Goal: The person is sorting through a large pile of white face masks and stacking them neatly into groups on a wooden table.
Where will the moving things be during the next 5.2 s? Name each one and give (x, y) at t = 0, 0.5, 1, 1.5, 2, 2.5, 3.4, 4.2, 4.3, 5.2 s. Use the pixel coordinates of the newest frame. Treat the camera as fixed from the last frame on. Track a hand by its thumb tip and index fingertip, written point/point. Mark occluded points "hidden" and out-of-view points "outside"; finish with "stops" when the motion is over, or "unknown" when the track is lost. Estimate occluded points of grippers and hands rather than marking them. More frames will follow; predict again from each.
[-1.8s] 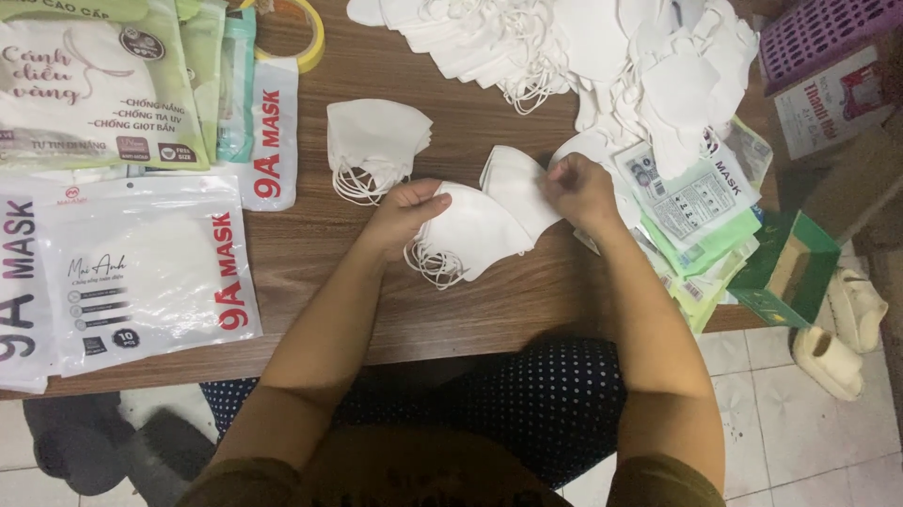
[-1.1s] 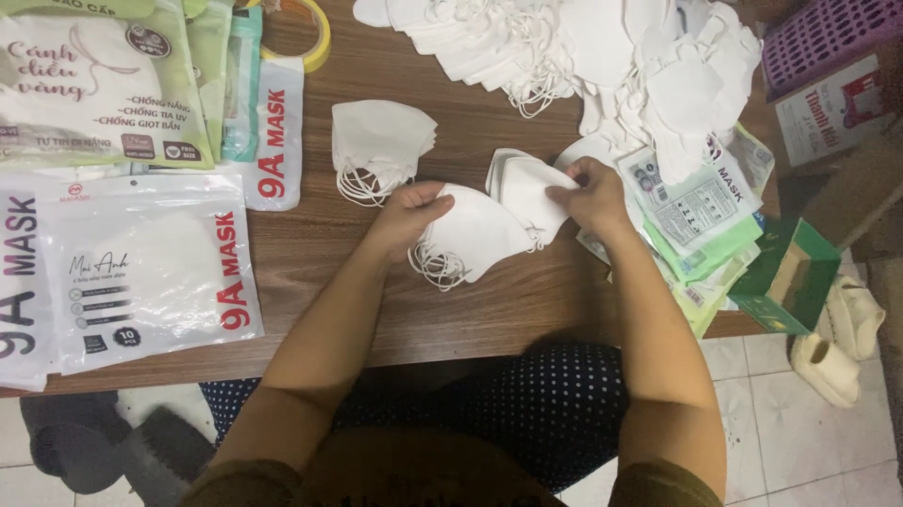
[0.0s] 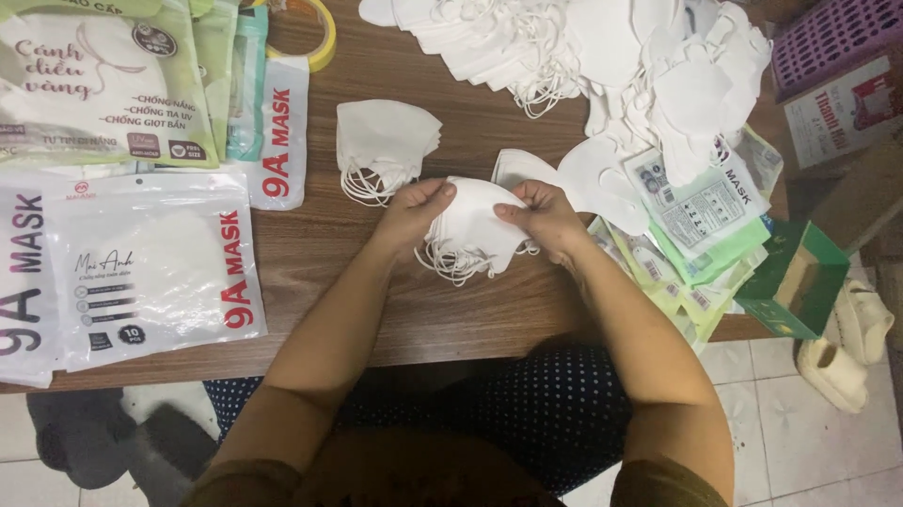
white face mask: hidden (528, 189) (527, 188) (562, 175) (486, 219) (476, 221) hidden hidden hidden hidden
white face mask: hidden hidden hidden hidden hidden (527, 178) (527, 178) (562, 153) (538, 171) (474, 221)
left hand: (454, 189)/(463, 185) (452, 192)/(456, 182) (452, 193)/(457, 184) (453, 193)/(458, 182) (452, 190)/(459, 182) (463, 199)/(467, 187) (452, 211)/(468, 194) (452, 207)/(465, 187) (456, 195)/(466, 186) (454, 188)/(460, 194)
right hand: (493, 207)/(505, 204) (538, 188)/(551, 167) (540, 191)/(555, 172) (596, 156)/(606, 152) (501, 199)/(508, 196) (491, 202)/(498, 200) (538, 182)/(546, 163) (600, 146)/(607, 145) (567, 160)/(572, 156) (532, 175)/(535, 172)

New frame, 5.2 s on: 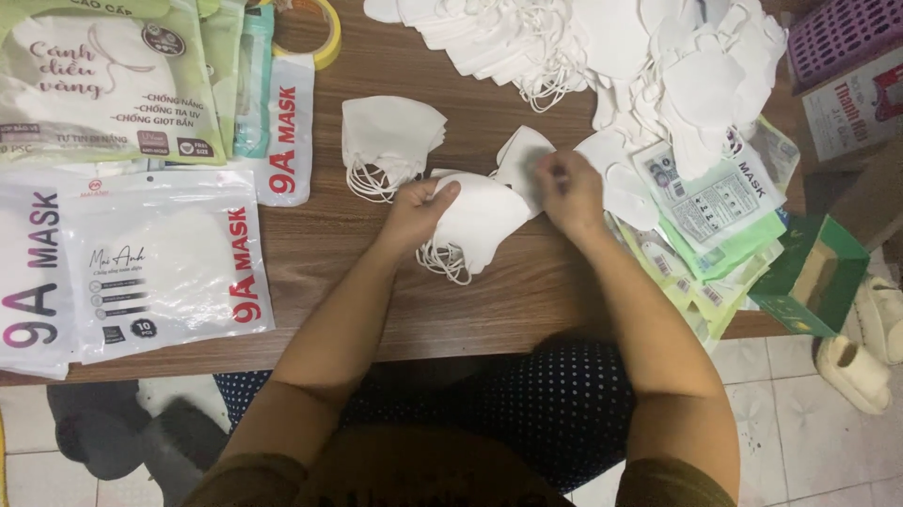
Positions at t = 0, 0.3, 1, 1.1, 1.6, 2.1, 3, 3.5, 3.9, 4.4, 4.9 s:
white face mask: (523, 163) (523, 163) (542, 164) (560, 153) (497, 207) (489, 210) hidden hidden hidden hidden hidden
white face mask: hidden hidden hidden hidden (524, 153) (524, 153) (531, 164) (526, 202) (498, 214) (483, 215) hidden
left hand: (460, 183)/(466, 189) (461, 183)/(465, 191) (459, 183)/(464, 188) (459, 184)/(463, 188) (450, 175)/(462, 185) (458, 181)/(471, 191) (459, 184)/(467, 188) (455, 182)/(462, 184) (458, 186)/(469, 187) (459, 188)/(466, 192) (454, 203)/(465, 206)
right hand: (538, 170)/(541, 166) (537, 186)/(567, 154) (570, 158)/(575, 150) (593, 147)/(594, 139) (511, 191)/(515, 188) (504, 192)/(508, 194) (542, 180)/(571, 156) (540, 186)/(543, 181) (514, 197)/(519, 200) (511, 198)/(521, 193) (373, 139)/(379, 75)

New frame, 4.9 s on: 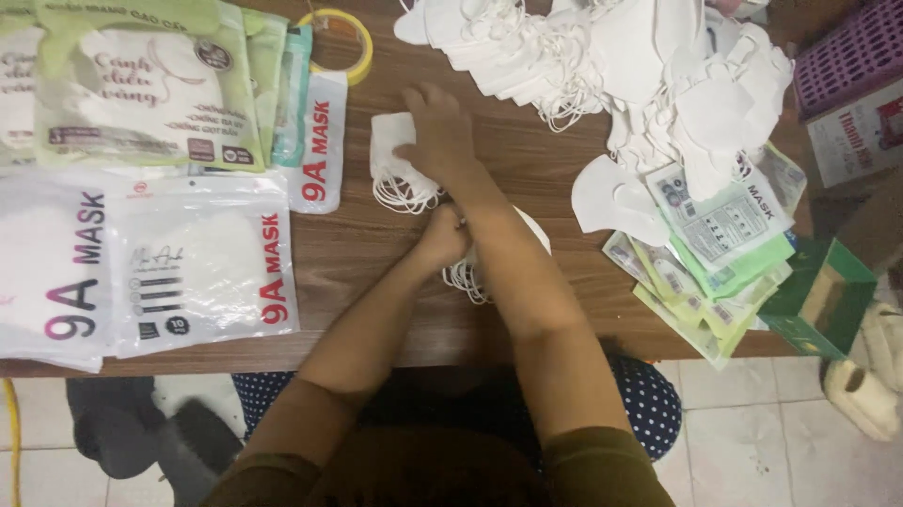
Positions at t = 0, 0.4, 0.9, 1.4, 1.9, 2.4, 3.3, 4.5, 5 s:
stack of white face masks: (494, 249) (499, 243) (493, 225) (489, 206) (488, 222) (500, 226) (486, 205) (491, 211) (484, 224)
stack of white face masks: (409, 158) (413, 159) (601, 205) (607, 211) stops
white face mask: hidden hidden hidden (603, 200) (535, 230) (512, 222) hidden hidden hidden
white face mask: hidden hidden hidden hidden hidden hidden (602, 198) (598, 192) (525, 225)
left hand: (470, 216)/(480, 219) (476, 218)/(485, 224) (473, 194)/(473, 195) (460, 178)/(463, 176) (476, 184)/(480, 175) (478, 188)/(489, 184) (457, 173)/(460, 165) (464, 180)/(469, 171) (474, 184)/(475, 177)
right hand: (394, 152)/(403, 92) (393, 151)/(419, 118) (589, 204)/(605, 170) (623, 189)/(627, 177) (547, 207)/(550, 197) (528, 197)/(531, 191) (586, 215)/(622, 168) (623, 171)/(625, 169) (537, 196)/(537, 189)

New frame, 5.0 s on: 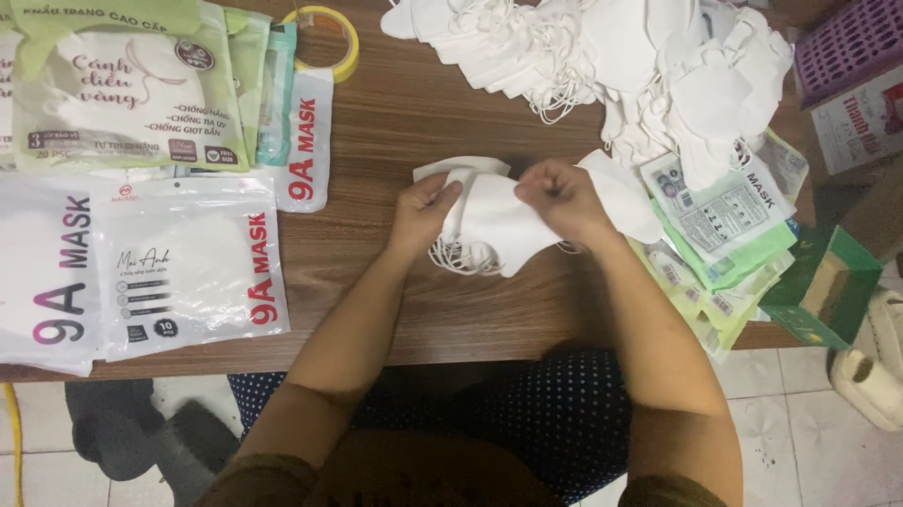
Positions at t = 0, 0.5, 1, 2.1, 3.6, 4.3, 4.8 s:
stack of white face masks: (468, 221) (479, 225) (369, 166) (482, 210) (473, 215) (481, 218) (486, 214)
small stack of white face masks: (459, 176) (459, 176) (459, 176) (604, 203) hidden hidden hidden
left hand: (456, 181)/(459, 173) (462, 183)/(474, 183) (397, 153)/(411, 138) (452, 177)/(458, 169) (457, 177)/(461, 172) (465, 186)/(471, 179) (467, 197)/(468, 177)
right hand: (519, 192)/(519, 185) (503, 191)/(506, 188) (521, 181)/(531, 170) (614, 214)/(644, 177) (537, 190)/(538, 184) (514, 194)/(523, 188) (520, 196)/(527, 187)

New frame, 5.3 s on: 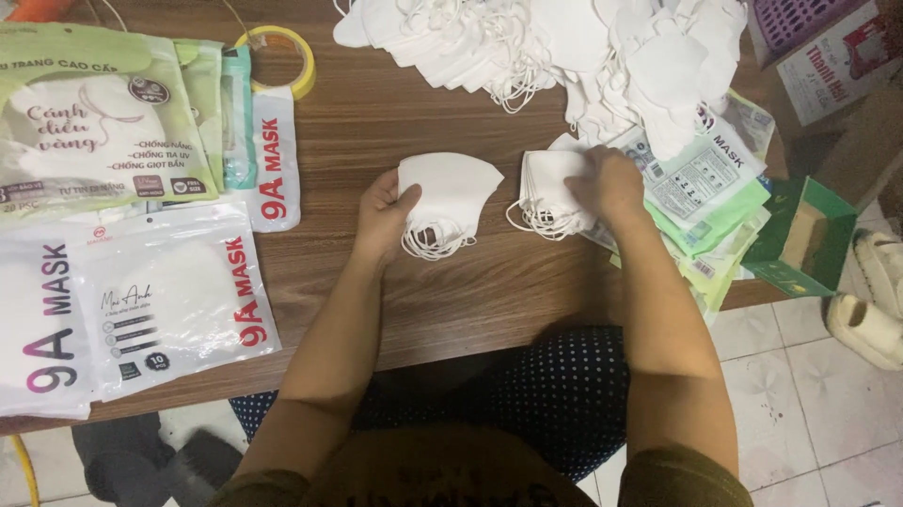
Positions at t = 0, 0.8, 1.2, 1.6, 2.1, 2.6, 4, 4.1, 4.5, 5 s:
white face mask: (557, 182) (543, 160) (466, 200) (463, 199) (460, 201) hidden hidden hidden hidden hidden
white face mask: hidden hidden hidden hidden hidden hidden (511, 190) (488, 200) (461, 207) hidden
left hand: (421, 182)/(416, 167) (423, 184)/(421, 170) (429, 184)/(431, 172) (433, 183)/(437, 171) (436, 187)/(438, 175) (445, 202)/(433, 163) (429, 181)/(436, 178) (429, 182)/(438, 179) (429, 186)/(432, 185) (425, 179)/(429, 180)
right hand: (569, 182)/(585, 155) (560, 151)/(564, 144) (480, 184)/(486, 179) (475, 185)/(481, 181) (469, 188)/(486, 172) (475, 199)/(485, 178) (529, 171)/(537, 159) (502, 180)/(508, 167) (480, 178)/(483, 173) (554, 191)/(571, 154)

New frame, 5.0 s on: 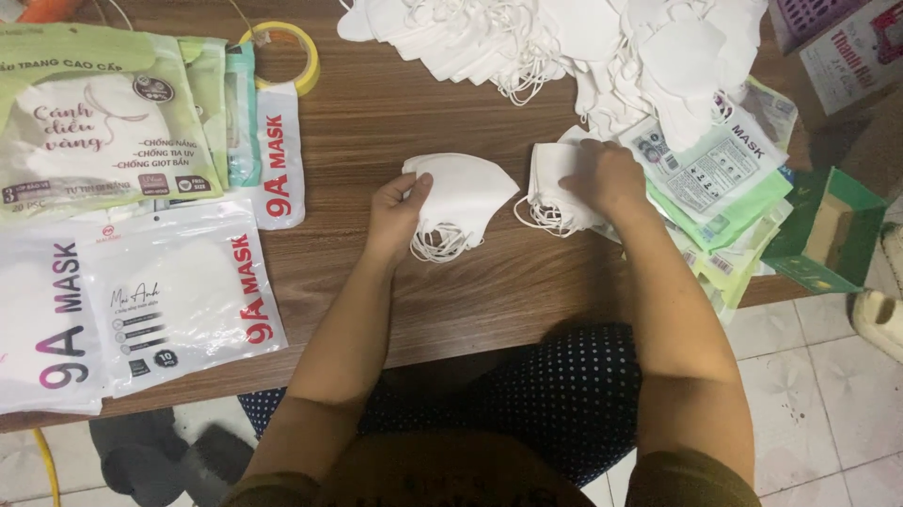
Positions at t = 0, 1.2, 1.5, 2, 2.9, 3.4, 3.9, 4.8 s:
white face mask: (564, 180) (492, 201) (475, 202) (472, 205) hidden hidden hidden hidden
white face mask: hidden hidden hidden hidden (564, 178) (562, 175) (509, 180) (466, 192)
left hand: (430, 174)/(435, 175) (432, 177)/(438, 176) (435, 175)/(447, 178) (446, 181)/(452, 182) (426, 174)/(432, 173) (424, 176)/(427, 167) (425, 170)/(432, 160) (429, 176)/(435, 166)
right hand: (563, 185)/(581, 147) (496, 178)/(508, 168) (486, 180)/(495, 173) (484, 179)/(492, 173) (576, 185)/(587, 154) (585, 155)/(587, 144) (526, 156)/(534, 147) (509, 161)/(508, 158)

